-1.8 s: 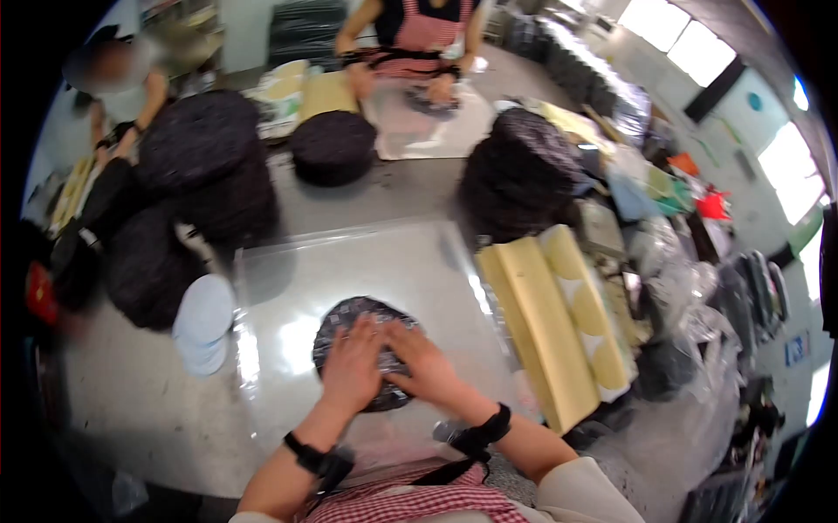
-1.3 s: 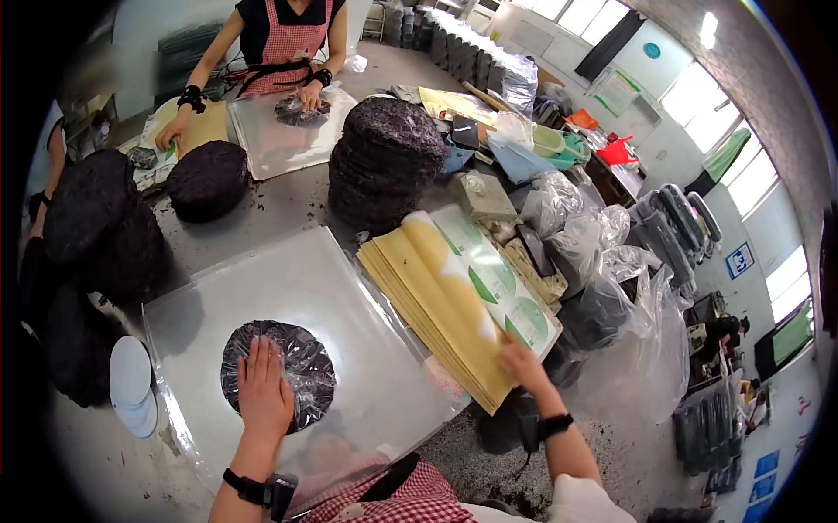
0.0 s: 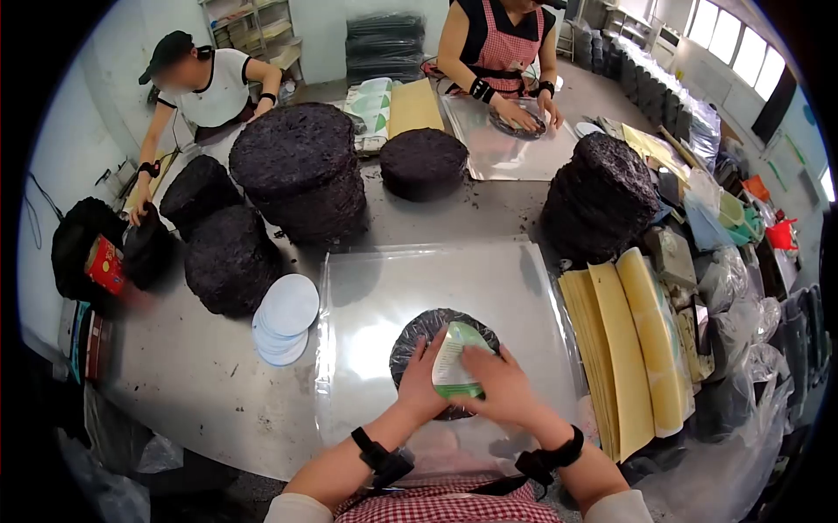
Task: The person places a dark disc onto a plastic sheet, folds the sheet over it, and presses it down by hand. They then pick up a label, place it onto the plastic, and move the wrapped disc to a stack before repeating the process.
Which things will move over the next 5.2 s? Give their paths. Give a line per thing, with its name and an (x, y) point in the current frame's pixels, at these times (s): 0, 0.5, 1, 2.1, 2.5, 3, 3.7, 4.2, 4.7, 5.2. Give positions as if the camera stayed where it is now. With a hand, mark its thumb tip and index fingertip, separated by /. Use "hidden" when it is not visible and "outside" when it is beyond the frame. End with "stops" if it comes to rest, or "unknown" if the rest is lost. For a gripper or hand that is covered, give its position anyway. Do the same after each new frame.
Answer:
dark seaweed disc: (445, 362) (442, 364) outside hidden hidden hidden hidden hidden hidden hidden
dark seaweed disc: (615, 170) (615, 170) (615, 170) (501, 274) (446, 360) (446, 359) (448, 359) (450, 360) (453, 359) (446, 356)
clear plastic sheet: (445, 362) (442, 364) outside hidden hidden hidden hidden hidden hidden hidden
round green and white sticker: (460, 361) (458, 366) outside hidden hidden hidden hidden hidden hidden hidden
round white-backed paper label: (289, 305) (289, 305) (287, 307) (456, 355) hidden hidden hidden hidden hidden hidden
left hand: (462, 380)/(463, 347) (463, 377)/(448, 334) (302, 331)/(301, 323) (359, 466)/(357, 457) (377, 425)/(373, 423) (459, 406)/(442, 357) (460, 393)/(447, 354) (448, 384)/(449, 341) (447, 374)/(443, 337) (457, 375)/(457, 328)
right hand: (461, 384)/(463, 344) (471, 350)/(477, 320) (406, 249)/(395, 220) (540, 333)/(537, 321) (457, 391)/(456, 367) (459, 391)/(467, 375) (466, 396)/(478, 361) (458, 374)/(465, 348) (449, 375)/(456, 334) (448, 369)/(456, 324)

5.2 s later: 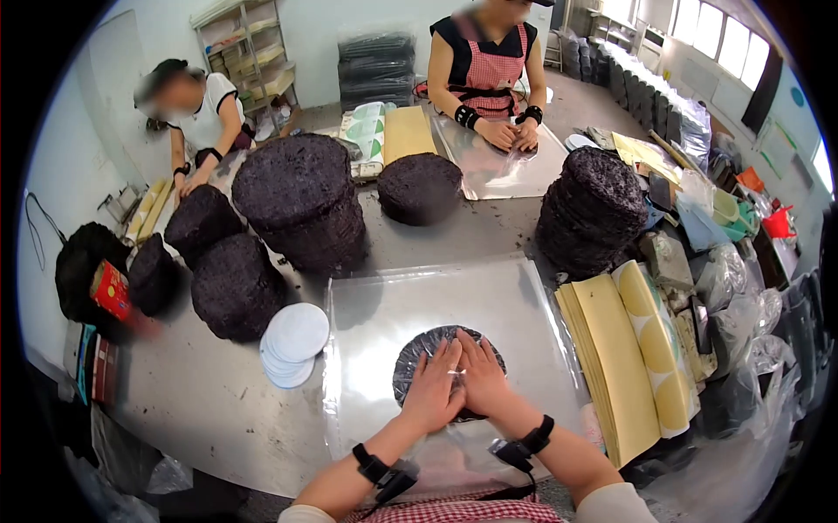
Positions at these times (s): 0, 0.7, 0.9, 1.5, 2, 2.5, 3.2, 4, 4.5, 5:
dark seaweed disc: (449, 373) (453, 376) (455, 377) (453, 377) (448, 376) (449, 377) outside hidden hidden hidden
dark seaweed disc: (605, 182) (605, 182) (605, 182) (605, 182) (605, 182) (605, 182) (605, 182) (603, 181) (574, 203) (450, 379)
clear plastic sheet: (449, 373) (453, 376) (455, 377) (453, 377) (448, 376) (449, 377) outside hidden hidden hidden
round green and white sticker: hidden (660, 345) (664, 342) (740, 312) (460, 376) (457, 374) outside hidden hidden hidden
round white-backed paper label: (297, 332) (297, 332) (297, 332) (297, 332) (297, 332) (297, 332) (295, 338) (465, 380) (460, 380) hidden
left hand: (460, 390)/(457, 346) (471, 393)/(473, 360) (471, 392)/(472, 359) (468, 391)/(470, 356) (470, 397)/(466, 361) (457, 379)/(441, 342) (311, 361)/(309, 354) (462, 407)/(465, 403) (323, 335)/(328, 328) (363, 476)/(361, 471)
right hand: (452, 385)/(457, 342) (636, 396)/(640, 389) (646, 362)/(650, 356) (744, 312)/(738, 312) (458, 399)/(461, 358) (440, 381)/(437, 357) (424, 341)/(408, 310) (619, 197)/(618, 199) (610, 285)/(602, 266) (469, 414)/(463, 385)

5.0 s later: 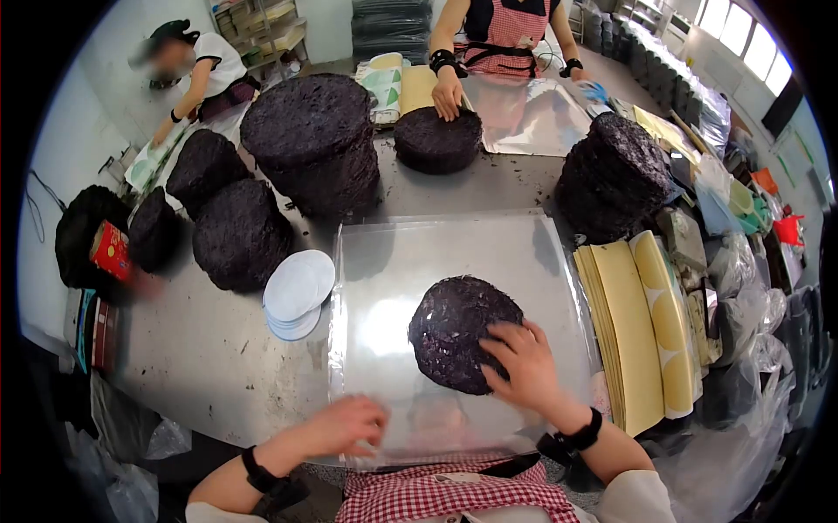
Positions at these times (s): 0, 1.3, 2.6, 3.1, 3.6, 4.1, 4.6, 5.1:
clear plastic sheet: (456, 337) (462, 328) (473, 321) (473, 330) (467, 334) (459, 324) (453, 326) (459, 319)
yellow sticker backing sheet: (664, 324) (664, 324) (664, 324) (664, 324) (664, 324) (665, 307) (670, 318) (669, 318)
left hand: (368, 437)/(366, 432) (467, 365)/(472, 334) (471, 348)/(466, 312) (473, 351)/(470, 313) (476, 340)/(482, 304) (487, 330)/(478, 293) stops
right hand: (484, 372)/(480, 341) (487, 437)/(506, 392) (473, 349)/(478, 309) (465, 351)/(476, 301) (470, 347)/(477, 302) (645, 331)/(648, 329) (645, 271)/(648, 272) (650, 268)/(653, 271)

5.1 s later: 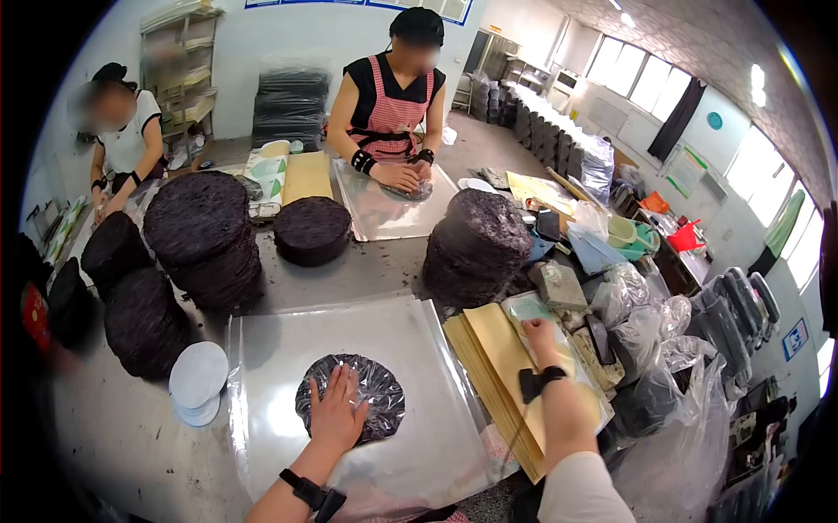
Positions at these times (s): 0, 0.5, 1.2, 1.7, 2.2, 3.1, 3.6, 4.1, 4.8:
dark seaweed disc: (350, 399) (342, 400) (345, 399) (275, 203) (200, 87) hidden hidden hidden hidden
dark seaweed disc: (487, 221) (487, 221) (487, 221) (487, 221) (489, 220) (520, 195) (347, 409) stops
clear plastic sheet: (350, 399) (342, 400) (345, 399) (275, 203) (200, 87) hidden hidden hidden hidden
round green and white sticker: (530, 314) (355, 380) (347, 400) (272, 200) (200, 87) hidden hidden hidden hidden
round white-backed paper label: (199, 374) (199, 374) (199, 374) (200, 375) (202, 370) (352, 401) hidden hidden hidden
left hand: (365, 404)/(354, 374) (365, 407)/(352, 375) (355, 400)/(337, 367) (224, 391)/(217, 372) (196, 387)/(196, 383) (275, 512)/(272, 505) (292, 445)/(286, 444) (363, 443)/(342, 403) (359, 442)/(335, 404)
right hand: (525, 321)/(529, 323) (378, 424)/(375, 383) (349, 396)/(344, 383) (350, 248)/(345, 225) (464, 240)/(468, 233) (521, 249)/(520, 244) (363, 431)/(364, 416) (368, 435)/(368, 416) (365, 444)/(365, 411)

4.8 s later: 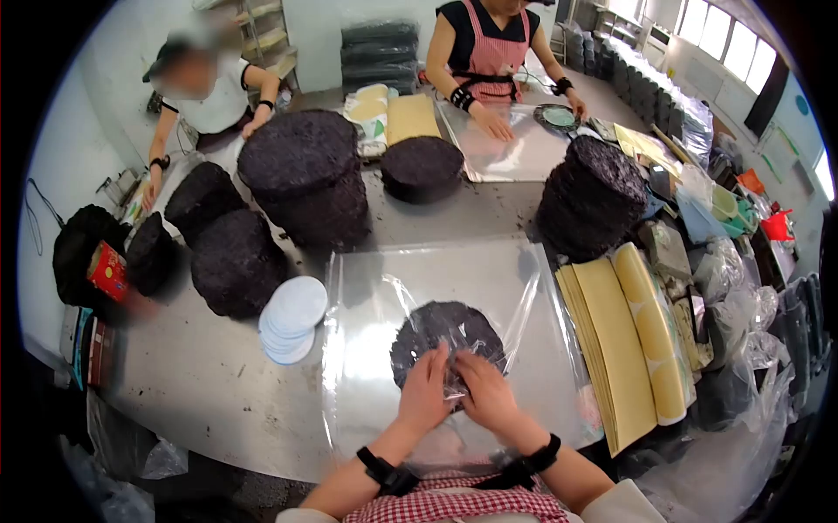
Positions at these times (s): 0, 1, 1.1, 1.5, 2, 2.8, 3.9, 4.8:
dark seaweed disc: (446, 354) (445, 354) (449, 354) (444, 353) (443, 353) (452, 358) (464, 357) (465, 358)
clear plastic sheet: (446, 343) (450, 344) (452, 344) (455, 347) (453, 353) (439, 360) (439, 354) (436, 353)
left hand: (458, 389)/(440, 347) (452, 382)/(446, 330) (450, 371)/(446, 324) (447, 374)/(449, 342) (452, 377)/(451, 330) (458, 363)/(468, 338) stops
right hand: (463, 391)/(470, 357) (457, 360)/(461, 343) (458, 371)/(456, 346) (454, 365)/(461, 339) (446, 374)/(458, 328) (521, 369)/(522, 351) (658, 392)/(663, 386) (660, 394)/(664, 390)

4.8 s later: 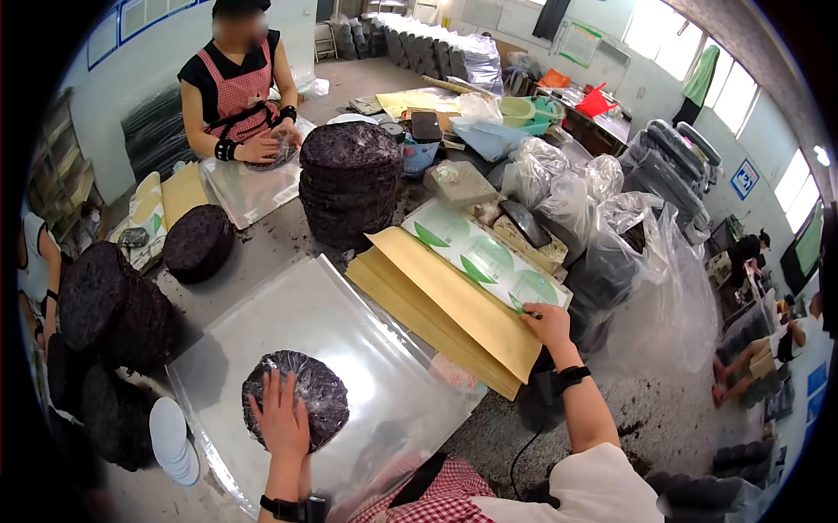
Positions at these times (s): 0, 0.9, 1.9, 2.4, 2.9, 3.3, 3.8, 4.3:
dark seaweed disc: (351, 145) (351, 145) (351, 145) (351, 145) (351, 145) (344, 147) (279, 322) (297, 404)
round green and white sticker: (532, 293) (555, 276) (278, 398) (298, 411) hidden hidden hidden hidden
round white-backed paper label: (168, 430) (168, 430) (168, 430) (168, 430) (168, 432) (183, 422) (271, 405) hidden
left hand: (300, 404)/(290, 376) (302, 404)/(291, 376) (258, 413)/(227, 387) (277, 416)/(249, 386) (188, 449)/(185, 448) (199, 432)/(194, 427) (278, 512)/(268, 509) (265, 475)/(263, 478)
right hand: (524, 316)/(527, 310) (585, 260)/(581, 262) (277, 421)/(261, 388) (303, 386)/(300, 363) (246, 362)/(231, 343) (358, 155)/(360, 157) (321, 359)/(300, 350) (307, 426)/(293, 405)

